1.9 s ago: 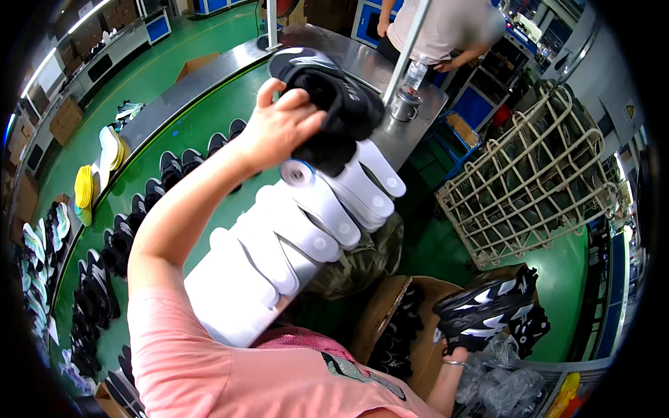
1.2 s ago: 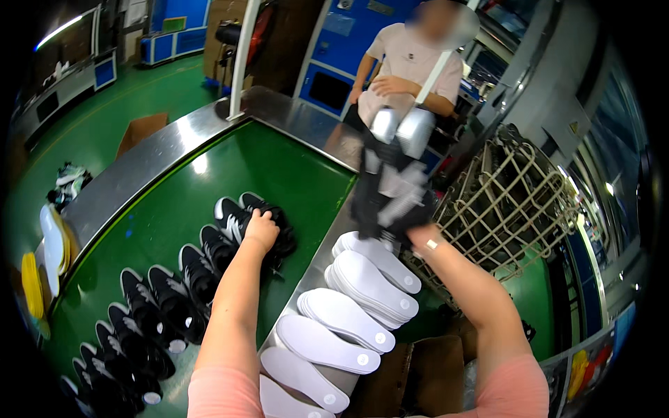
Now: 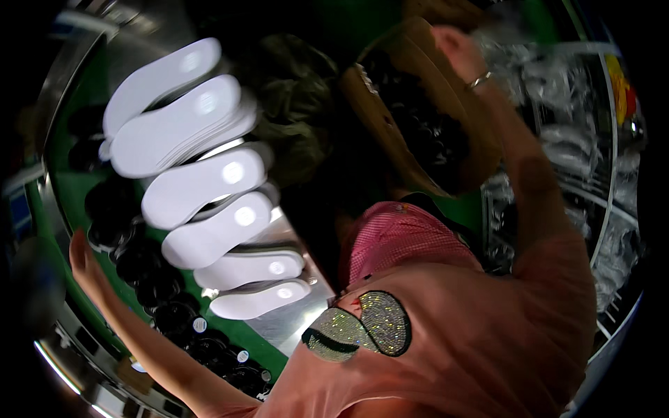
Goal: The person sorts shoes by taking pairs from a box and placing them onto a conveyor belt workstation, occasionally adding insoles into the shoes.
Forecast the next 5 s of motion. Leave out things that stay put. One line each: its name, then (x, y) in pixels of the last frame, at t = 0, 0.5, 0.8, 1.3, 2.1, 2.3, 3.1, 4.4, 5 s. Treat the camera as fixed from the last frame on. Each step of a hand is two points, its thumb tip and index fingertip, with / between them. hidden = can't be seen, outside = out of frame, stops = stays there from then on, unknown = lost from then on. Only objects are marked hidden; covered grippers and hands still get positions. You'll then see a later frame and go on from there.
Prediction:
pair of black and silver sneakers: (111, 204) (111, 204) (111, 204) (111, 204) (111, 204) (111, 204) (111, 204) (111, 204) (96, 202)
pair of black and silver sneakers: hidden (412, 145) (412, 145) (405, 157) (445, 130) (467, 100) (169, 352) (203, 359) (101, 263)
pair of black and silver sneakers: hidden (441, 167) (441, 167) (426, 194) (481, 176) (487, 160) outside (63, 253) (63, 253)
left hand: (85, 241)/(80, 227) (416, 136)/(412, 134) (396, 155)/(391, 156) (402, 179)/(394, 174) (443, 153)/(435, 155) (467, 144)/(455, 132) (205, 362)/(199, 343) (218, 364)/(214, 353) (119, 258)/(129, 255)
right hand: (434, 43)/(430, 39) (440, 187)/(439, 185) (419, 198)/(419, 193) (413, 226)/(413, 223) (466, 188)/(458, 185) (460, 144)/(450, 144) (174, 1)/(180, 5) (149, 242)/(134, 247) (116, 194)/(104, 186)

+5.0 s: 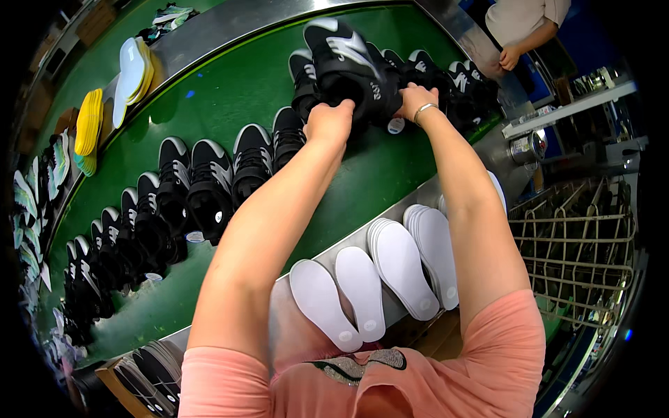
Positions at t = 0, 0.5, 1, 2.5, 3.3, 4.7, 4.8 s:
pair of black and silver sneakers: (395, 86) (372, 98) stops
pair of black and silver sneakers: (343, 75) (322, 101) (307, 101) hidden hidden (299, 119) (299, 119)
pair of black and silver sneakers: (270, 152) (256, 173) (230, 131) hidden hidden (229, 153) (229, 153)
pair of black and silver sneakers: (420, 306) (420, 306) (420, 306) (420, 306) (410, 294) (489, 366) (482, 369)
pair of black and silver sneakers: hidden hidden hidden (448, 366) (397, 328) (438, 370) (445, 367)
left hand: (343, 109)/(337, 122) (308, 221)/(299, 187) (265, 152)/(256, 143) (436, 363)/(440, 356) (397, 284)/(404, 277) (455, 377)/(465, 367) (446, 378)/(456, 365)
right hand: (396, 117)/(400, 96) (353, 146)/(341, 116) (314, 148)/(317, 131) (355, 376)/(355, 374) (361, 305)/(355, 309) (449, 374)/(441, 365) (454, 373)/(446, 364)

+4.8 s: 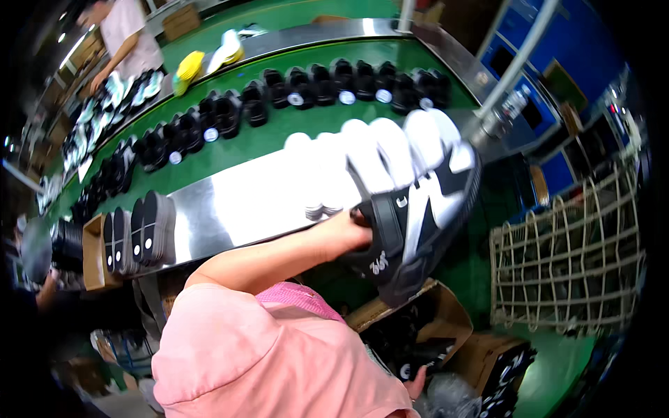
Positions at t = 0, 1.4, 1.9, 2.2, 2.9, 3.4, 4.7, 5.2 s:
pair of black and silver sneakers: (416, 222) (200, 199) stops
pair of black and silver sneakers: (413, 353) (254, 179) stops
pair of black and silver sneakers: hidden hidden hidden hidden hidden (385, 359) (411, 337) (312, 218)
left hand: (375, 239)/(389, 228) (183, 208)/(179, 219) (313, 178)/(305, 173) (328, 129)/(310, 117) (377, 105)/(375, 112) (414, 254)/(430, 238) (422, 304)/(422, 308) (306, 191)/(338, 206)
right hand: (424, 368)/(417, 359) (275, 221)/(281, 211) (412, 213)/(415, 219) (429, 209)/(426, 218) (423, 181)/(412, 181) (366, 353)/(371, 352) (427, 350)/(418, 333) (346, 249)/(336, 233)

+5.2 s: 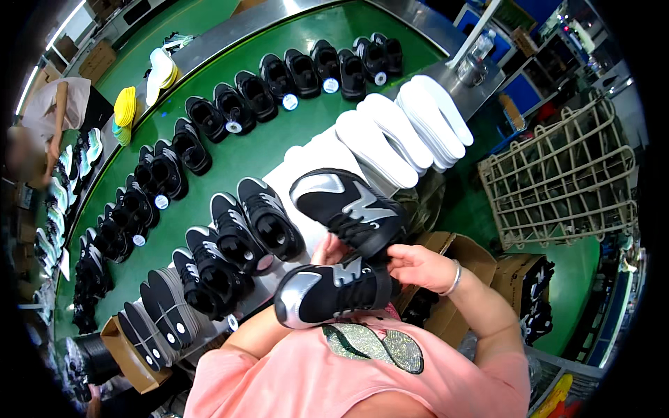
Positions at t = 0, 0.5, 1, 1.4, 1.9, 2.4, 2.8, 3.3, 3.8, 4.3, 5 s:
pair of black and silver sneakers: (339, 70) (339, 70) (339, 70) (328, 79) (324, 76) (319, 74) (324, 64) stops
pair of black and silver sneakers: (343, 251) (312, 226) (355, 99) (430, 31) (405, 47) stops
pair of black and silver sneakers: hidden hidden hidden hidden hidden hidden hidden hidden hidden (410, 309) (435, 277)
left hand: (329, 230)/(364, 227) (284, 202)/(320, 194) (331, 105)/(354, 104) (351, 99)/(347, 79) (352, 86)/(341, 72) (349, 77)/(338, 66) (354, 76)/(340, 61) (359, 134)/(351, 118) (395, 274)/(396, 270) (419, 279)/(416, 272) (426, 269)/(434, 250)
right hand: (397, 278)/(379, 262) (346, 232)/(333, 215) (399, 113)/(393, 84) (440, 39)/(444, 36) (409, 37)/(413, 37) (380, 68)/(381, 62) (396, 55)/(388, 44) (472, 143)/(467, 136) (412, 335)/(411, 336) (405, 318)/(403, 317) (431, 279)/(432, 283)

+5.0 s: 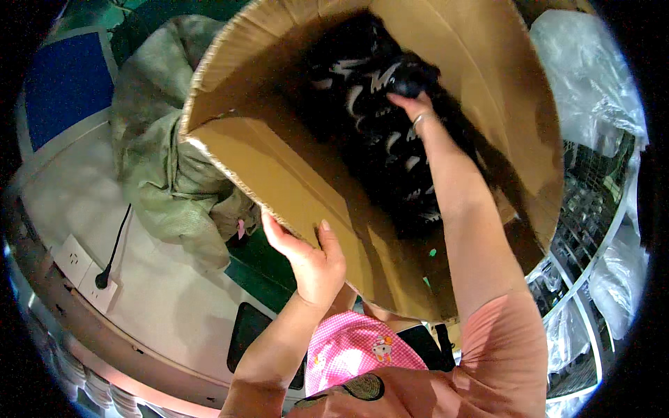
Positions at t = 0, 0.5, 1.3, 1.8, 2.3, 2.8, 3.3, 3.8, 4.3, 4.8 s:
pair of black and silver sneakers: (392, 78) (423, 360) outside outside outside outside outside stops
pair of black and silver sneakers: hidden hidden hidden hidden hidden hidden hidden (441, 181) (440, 143) (434, 115)
left hand: (324, 226)/(266, 208) (287, 352)/(304, 288) outside outside outside outside outside outside (320, 346)/(319, 336) (321, 336)/(319, 327)
right hand: (390, 95)/(403, 86) (485, 369)/(472, 327) outside outside outside outside outside (465, 246)/(467, 242) (440, 163)/(458, 148) (417, 127)/(433, 124)

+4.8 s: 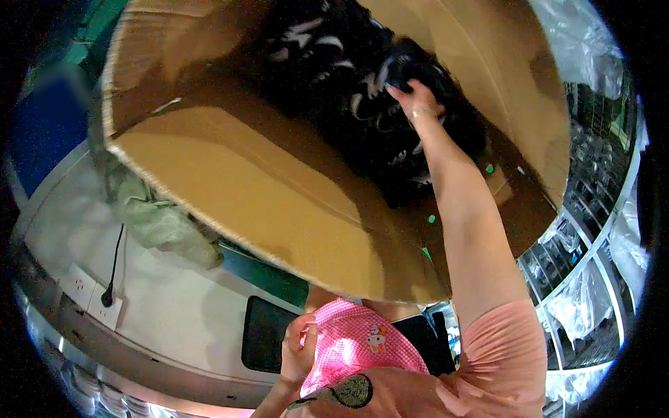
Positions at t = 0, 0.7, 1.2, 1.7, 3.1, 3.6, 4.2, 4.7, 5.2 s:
pair of black and silver sneakers: (107, 385) (107, 385) (107, 385) (107, 385) (105, 380) (108, 377) (117, 397) (117, 397) hidden
pair of black and silver sneakers: (63, 349) (63, 349) (63, 349) hidden (79, 372) (72, 346) (75, 353) (75, 353) hidden
pair of black and silver sneakers: (402, 71) outside outside hidden (46, 330) (46, 330) (46, 330) (46, 330) hidden
left hand: (314, 329)/(311, 321) outside outside outside (118, 367)/(119, 370) (114, 360)/(113, 359) (112, 367)/(110, 364) outside outside
right hand: (389, 88)/(409, 82) outside outside unknown

